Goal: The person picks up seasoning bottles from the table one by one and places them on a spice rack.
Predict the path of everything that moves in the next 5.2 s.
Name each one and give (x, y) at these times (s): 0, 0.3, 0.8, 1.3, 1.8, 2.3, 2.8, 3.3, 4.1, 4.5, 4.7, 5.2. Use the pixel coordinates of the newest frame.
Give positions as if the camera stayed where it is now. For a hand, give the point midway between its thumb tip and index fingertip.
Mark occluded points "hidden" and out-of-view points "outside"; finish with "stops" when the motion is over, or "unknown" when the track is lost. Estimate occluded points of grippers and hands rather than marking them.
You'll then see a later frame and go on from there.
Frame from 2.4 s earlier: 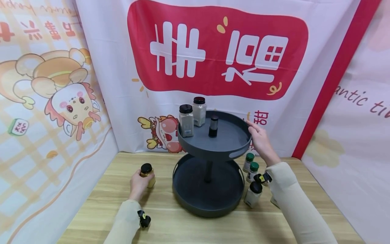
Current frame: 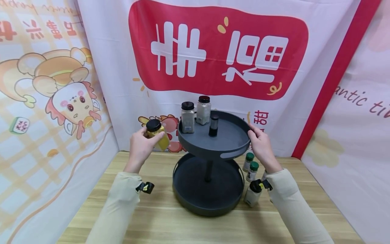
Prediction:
yellow spice bottle with black cap: (158, 134) (158, 129) (159, 123) (165, 117) (174, 114) (181, 115) (185, 119) (186, 122) (187, 125) stops
left hand: (158, 131) (158, 126) (159, 119) (164, 111) (173, 109) (181, 111) (185, 114) (186, 116) (188, 120) stops

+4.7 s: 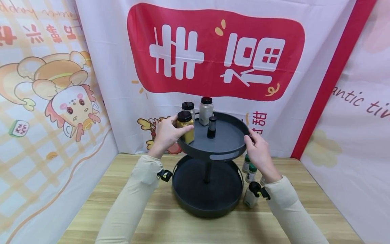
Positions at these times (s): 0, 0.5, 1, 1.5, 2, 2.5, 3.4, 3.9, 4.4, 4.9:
left hand: (186, 123) (187, 122) (185, 121) (176, 124) (167, 137) (167, 153) (170, 174) (171, 178) (174, 179) (175, 180)

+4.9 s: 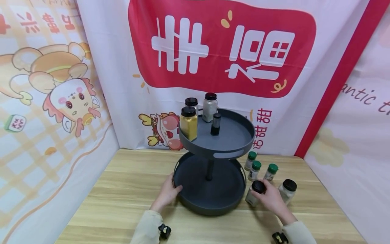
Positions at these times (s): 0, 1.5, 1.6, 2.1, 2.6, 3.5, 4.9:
gray spice bottle with black cap: (255, 193) (257, 185) (257, 183) (252, 180) (245, 177) (238, 183) (237, 185)
right hand: (250, 185) (255, 177) (255, 176) (250, 172) (241, 171) (234, 178) (234, 181)

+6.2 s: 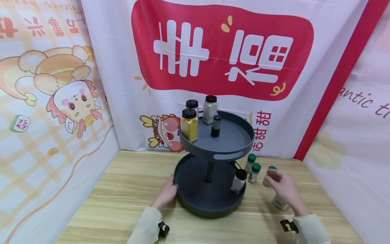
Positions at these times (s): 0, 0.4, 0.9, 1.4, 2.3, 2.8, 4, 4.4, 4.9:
beige spice bottle with black cap: (282, 201) (282, 201) (282, 201) (283, 196) (283, 195) (283, 195) (282, 195) (280, 195) (275, 193)
left hand: (175, 178) (176, 182) (177, 183) (177, 184) (174, 169) (173, 168) (174, 173) stops
right hand: (262, 172) (270, 171) (281, 175) (284, 180) (282, 189) (280, 191) (280, 191) (278, 192) (274, 190)

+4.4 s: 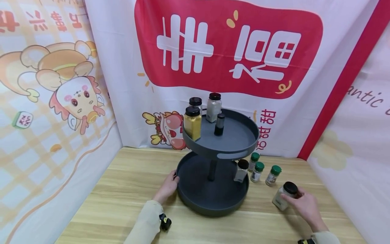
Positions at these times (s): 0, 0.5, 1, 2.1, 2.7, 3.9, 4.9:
beige spice bottle with black cap: (285, 196) (279, 194) (273, 190) (259, 179) (251, 179) (242, 182) (241, 184)
left hand: (176, 173) (176, 174) (176, 175) (178, 179) (177, 179) (179, 182) (179, 183)
right hand: (282, 192) (278, 190) (270, 185) (256, 176) (248, 176) (238, 180) (236, 180)

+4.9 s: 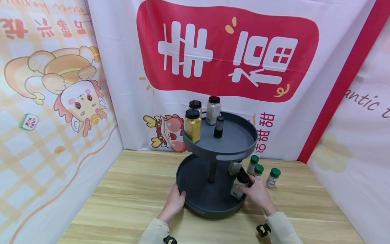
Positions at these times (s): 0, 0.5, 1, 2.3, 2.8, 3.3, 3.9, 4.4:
beige spice bottle with black cap: (240, 186) (240, 186) (240, 185) (240, 176) stops
left hand: (179, 185) (176, 171) (176, 168) (176, 174) (176, 175) (177, 178) (178, 181) (179, 184)
right hand: (236, 182) (236, 180) (236, 180) (263, 180) (273, 182) (276, 180) (272, 176) (270, 175)

